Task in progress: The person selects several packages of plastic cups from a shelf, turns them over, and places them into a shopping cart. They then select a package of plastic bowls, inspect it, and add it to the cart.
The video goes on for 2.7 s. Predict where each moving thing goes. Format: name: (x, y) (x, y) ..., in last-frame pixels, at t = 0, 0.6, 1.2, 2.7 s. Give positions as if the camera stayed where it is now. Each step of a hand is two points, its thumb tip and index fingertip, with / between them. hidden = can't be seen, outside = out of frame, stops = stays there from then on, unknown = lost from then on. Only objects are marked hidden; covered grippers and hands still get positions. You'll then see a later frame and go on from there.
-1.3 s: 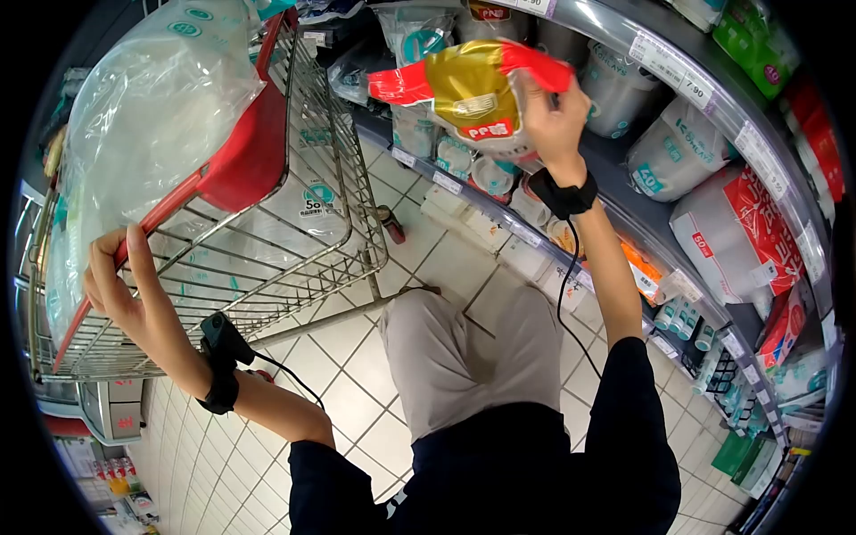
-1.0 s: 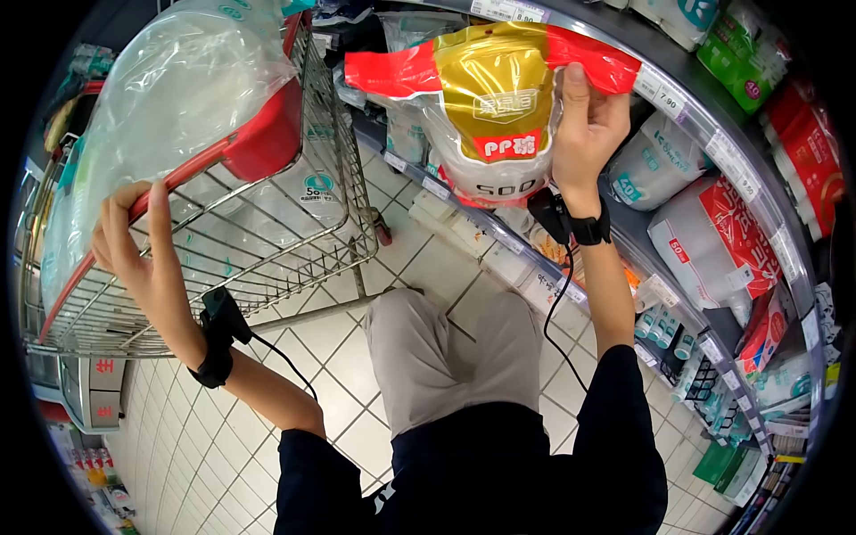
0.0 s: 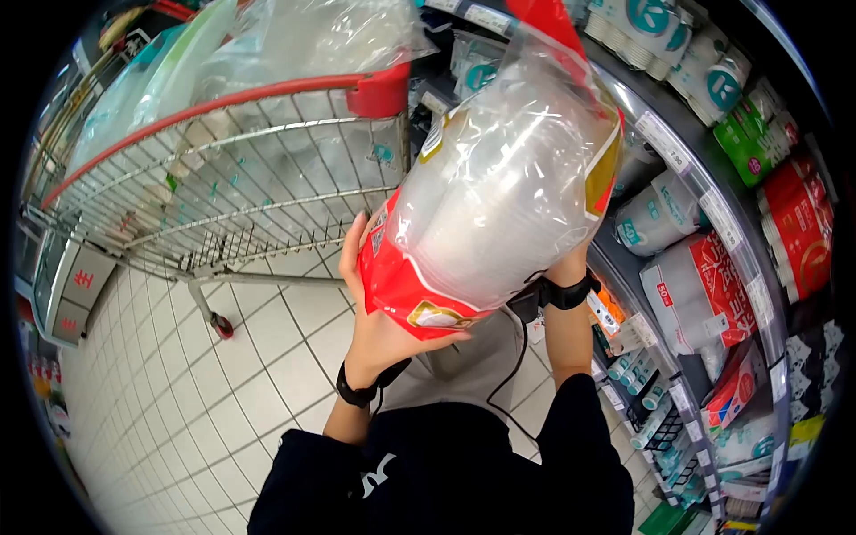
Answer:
clear pack of plastic bowls with red and gold label: (492, 201) (447, 220) (446, 215) (122, 165)
left hand: (470, 333)/(364, 214) (407, 320)/(348, 253) (411, 320)/(354, 256) (150, 266)/(137, 227)
right hand: (614, 140)/(595, 113) (453, 332)/(460, 254) (447, 318)/(471, 248) (399, 303)/(385, 264)

